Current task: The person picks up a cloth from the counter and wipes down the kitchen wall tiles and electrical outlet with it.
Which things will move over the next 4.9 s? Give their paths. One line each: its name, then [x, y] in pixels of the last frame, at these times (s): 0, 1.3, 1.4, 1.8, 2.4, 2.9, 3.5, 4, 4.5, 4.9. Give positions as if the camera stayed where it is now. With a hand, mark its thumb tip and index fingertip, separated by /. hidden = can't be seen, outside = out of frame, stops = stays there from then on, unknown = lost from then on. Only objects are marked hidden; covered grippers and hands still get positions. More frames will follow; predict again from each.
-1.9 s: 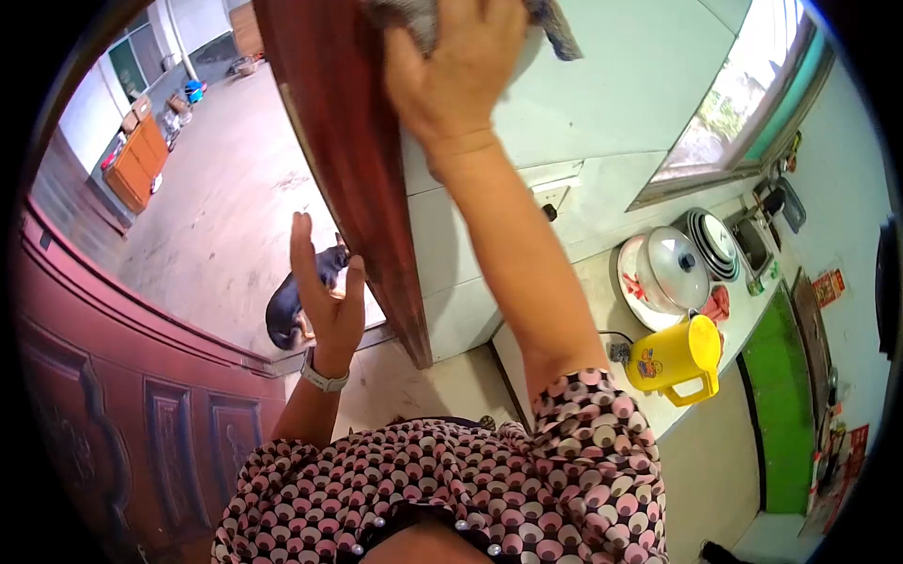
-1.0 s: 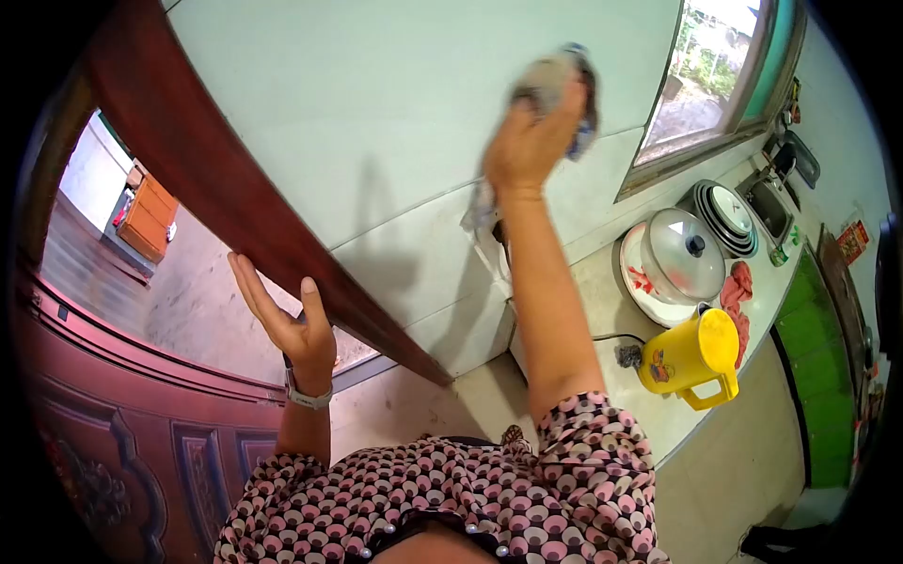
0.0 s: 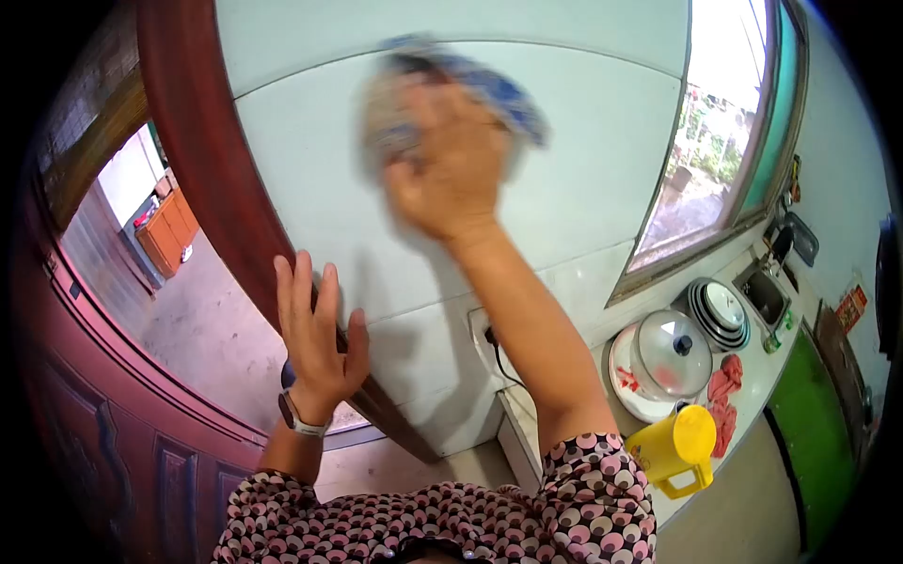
grey and blue cloth: [444, 106] outside outside [340, 257] outside [692, 74] hidden [694, 6] outside hidden
left hand: [346, 309]/[325, 263] [286, 355]/[275, 318] [292, 356]/[285, 318] [305, 337]/[278, 283] [297, 255]/[267, 199] [327, 233]/[268, 181] [319, 230]/[277, 179] [317, 240]/[276, 186] unknown
right hand: [399, 156]/[411, 84] [439, 0]/outside outside [334, 268]/[302, 232] unknown

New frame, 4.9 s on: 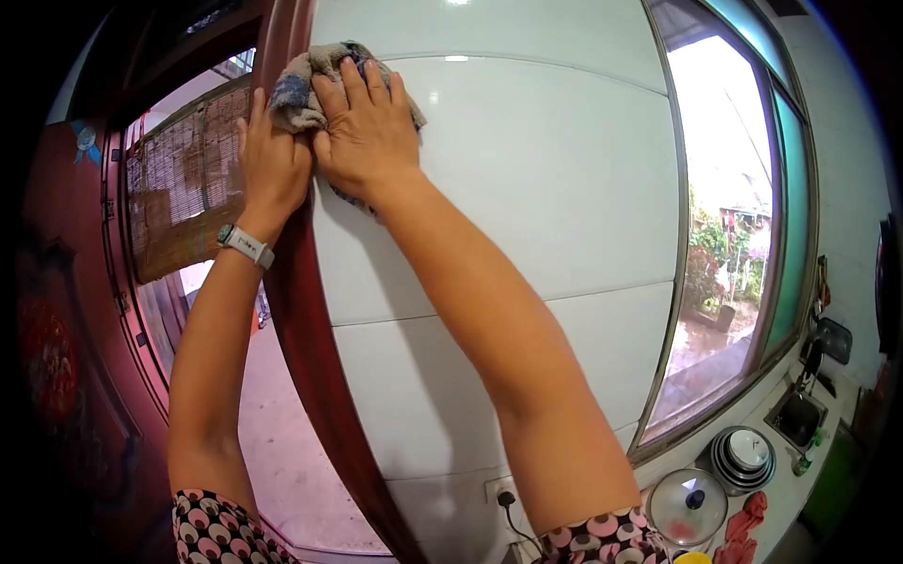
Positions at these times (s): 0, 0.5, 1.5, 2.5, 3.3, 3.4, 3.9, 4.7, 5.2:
grey and blue cloth: [336, 96] [603, 122] [381, 136] [657, 384] [399, 432] [455, 427] [616, 462] [567, 452] [569, 501]
left hand: [298, 124]/[291, 89] [309, 129]/[297, 89] [340, 148]/[317, 104] [337, 161]/[326, 109] [377, 463]/[356, 425] [384, 468]/[366, 431] unknown
right hand: [320, 126]/[330, 71] [593, 120]/[616, 89] [369, 187]/[369, 126] [649, 375]/[652, 367] [400, 456]/[390, 434] [448, 447]/[440, 427] [602, 459]/[605, 453] [556, 462]/[579, 448] [562, 496]/[573, 491]

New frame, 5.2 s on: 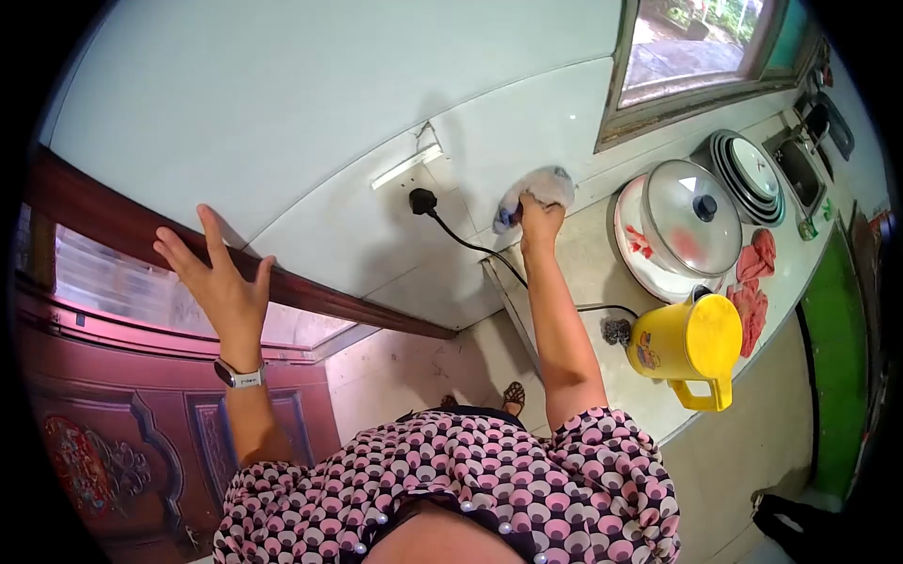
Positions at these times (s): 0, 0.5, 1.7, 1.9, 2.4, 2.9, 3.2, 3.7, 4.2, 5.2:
grey and blue cloth: [536, 195] [475, 144] [583, 163] [485, 194] [586, 137] [523, 209] [504, 155] [499, 219] [604, 237] [555, 340]
left hand: [262, 254]/[207, 201] [259, 253]/[199, 202] [262, 254]/[199, 203] [258, 253]/[198, 201] [260, 250]/[194, 201] [249, 256]/[195, 215] [337, 312]/[315, 278] [366, 351]/[358, 322] [406, 352]/[408, 326] [546, 335]/[556, 322]
right hand: [525, 189]/[539, 179] [462, 158]/[485, 128] [573, 165]/[596, 148] [479, 201]/[500, 174] [575, 137]/[596, 117] [524, 212]/[541, 191] [503, 161]/[533, 125] [494, 224]/[511, 206] [591, 241]/[600, 236] [575, 352]/[581, 352]

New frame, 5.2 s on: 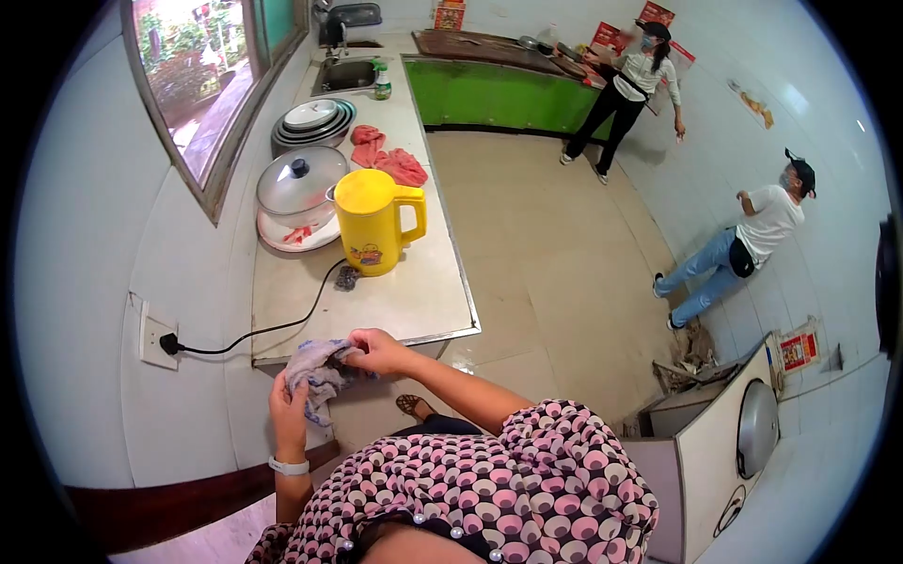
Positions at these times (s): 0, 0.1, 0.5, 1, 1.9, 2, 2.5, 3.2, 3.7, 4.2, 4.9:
grey and blue cloth: [319, 372] [307, 375] [289, 391] [232, 413] [192, 360] [191, 377] [198, 362] [119, 369] [220, 424] [120, 343] [140, 398]
left hand: [304, 378]/[300, 363] [288, 380]/[285, 366] [259, 408]/[258, 397] [253, 441]/[237, 425] [225, 424]/[211, 404] [226, 432]/[211, 415] [230, 428]/[213, 405] [203, 433]/[169, 408] [261, 441]/[247, 424] [170, 452]/[132, 442] [205, 481]/[182, 467]
right hand: [342, 358]/[347, 352] [341, 354]/[344, 352] [319, 343]/[319, 353] [220, 402]/[213, 394] [173, 379]/[175, 362] [176, 403]/[172, 384] [185, 370]/[190, 360] [114, 373]/[106, 351] [206, 414]/[198, 408] [106, 318]/[113, 281] [134, 411]/[120, 370]

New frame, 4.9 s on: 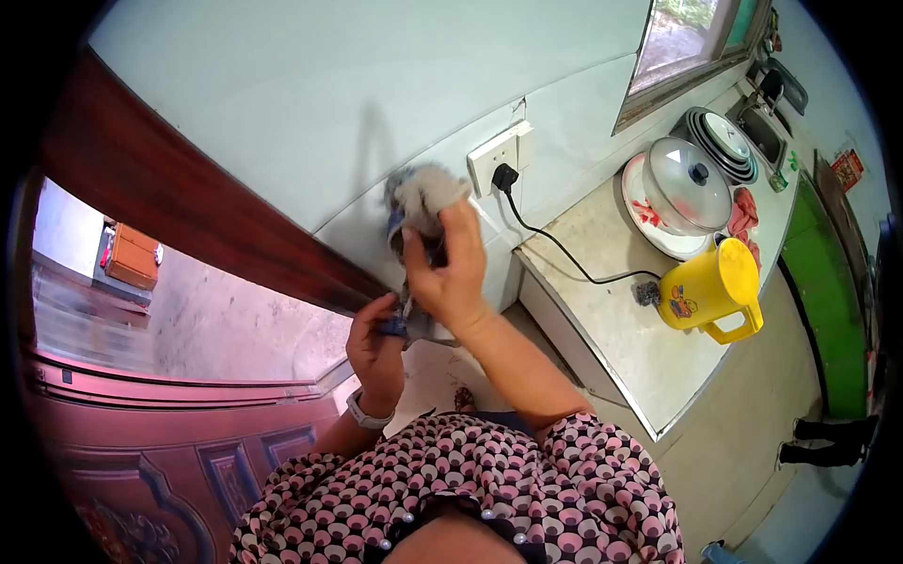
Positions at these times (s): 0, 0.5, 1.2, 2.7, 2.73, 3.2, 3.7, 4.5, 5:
grey and blue cloth: [423, 219] [440, 211] [452, 226] [441, 125] [411, 116] [422, 311] [427, 299] [569, 256] [593, 96]
left hand: [397, 327]/[389, 295] [391, 327]/[386, 292] [424, 327]/[425, 294] [413, 319]/[418, 303] [409, 319]/[414, 304] [411, 335]/[415, 329] [464, 329]/[467, 306] [406, 302]/[403, 283] [343, 282]/[323, 277]
right hand: [412, 231]/[442, 191] [415, 222]/[441, 189] [431, 244]/[452, 216] [440, 101]/[468, 69] [414, 112]/[436, 76] [421, 281]/[405, 275] [446, 272]/[423, 261] [598, 230]/[600, 196] [571, 105]/[598, 75]

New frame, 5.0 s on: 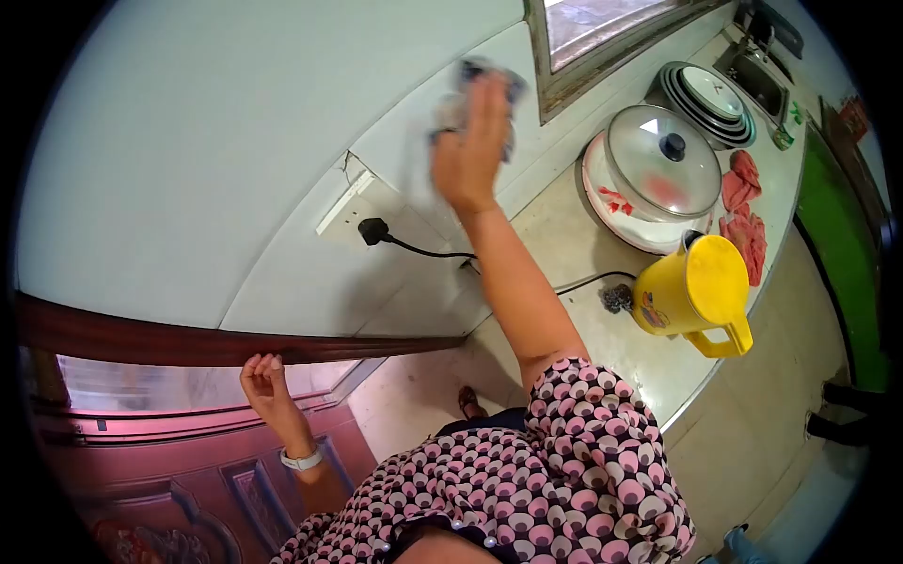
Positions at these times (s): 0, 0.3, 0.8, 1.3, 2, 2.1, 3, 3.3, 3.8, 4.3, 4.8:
grey and blue cloth: [480, 106] [539, 141] [441, 221] [473, 182] [452, 207] [468, 197] [418, 195] [462, 202] [413, 183] [441, 209] [508, 179]
left hand: [274, 358]/[260, 354] [275, 354]/[260, 354] [278, 350]/[260, 348] [282, 353]/[264, 347] [290, 357]/[271, 346] [290, 356]/[272, 343] [330, 375]/[315, 352] [329, 378]/[313, 357] [339, 380]/[324, 358] [352, 376]/[340, 353] [351, 387]/[342, 367]
right hand: [457, 124]/[479, 77] [530, 144]/[559, 125] [452, 187]/[440, 189] [468, 165]/[485, 156] [428, 194]/[458, 179] [449, 177]/[478, 169] [393, 198]/[428, 174] [448, 200]/[476, 178] [414, 198]/[418, 163] [428, 204]/[453, 177] [506, 152]/[529, 139]

